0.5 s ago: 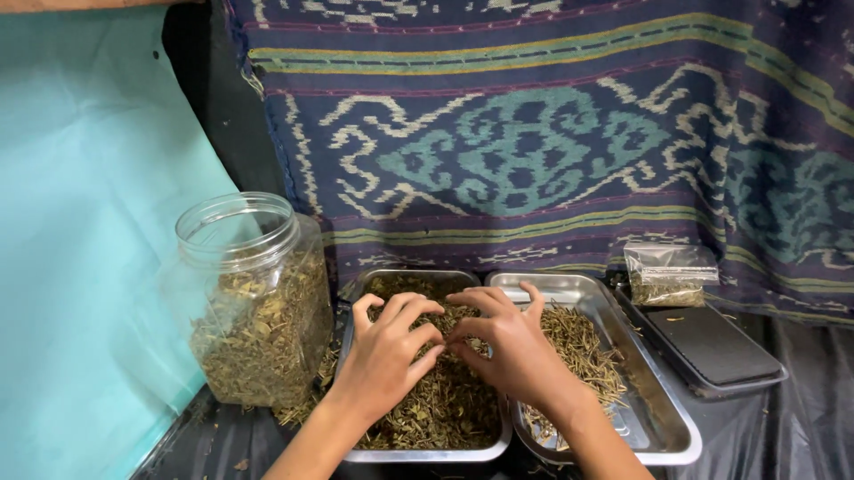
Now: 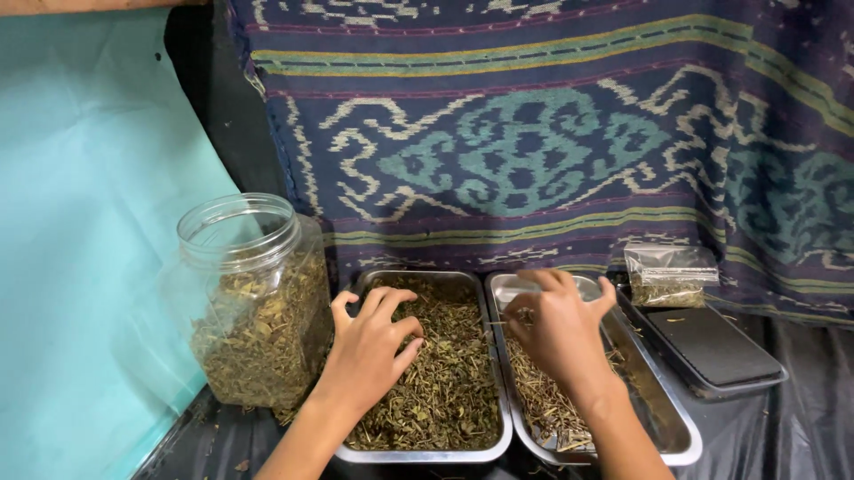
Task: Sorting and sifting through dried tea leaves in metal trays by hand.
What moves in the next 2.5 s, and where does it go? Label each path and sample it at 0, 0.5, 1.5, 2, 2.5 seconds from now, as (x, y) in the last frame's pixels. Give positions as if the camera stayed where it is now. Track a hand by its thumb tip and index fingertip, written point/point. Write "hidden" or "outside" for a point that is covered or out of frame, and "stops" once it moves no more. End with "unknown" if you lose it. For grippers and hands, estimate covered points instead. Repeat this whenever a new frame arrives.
thin dried tea stem: hidden hidden hidden (442, 349) (465, 332)
left hand: (419, 342)/(415, 340) (419, 341)/(415, 341) (430, 349)/(427, 344) (437, 355)/(435, 347) (424, 342)/(422, 342)
right hand: (506, 328)/(504, 318) (453, 361)/(446, 346) (449, 360)/(449, 353) (444, 362)/(448, 352) (465, 345)/(461, 338)

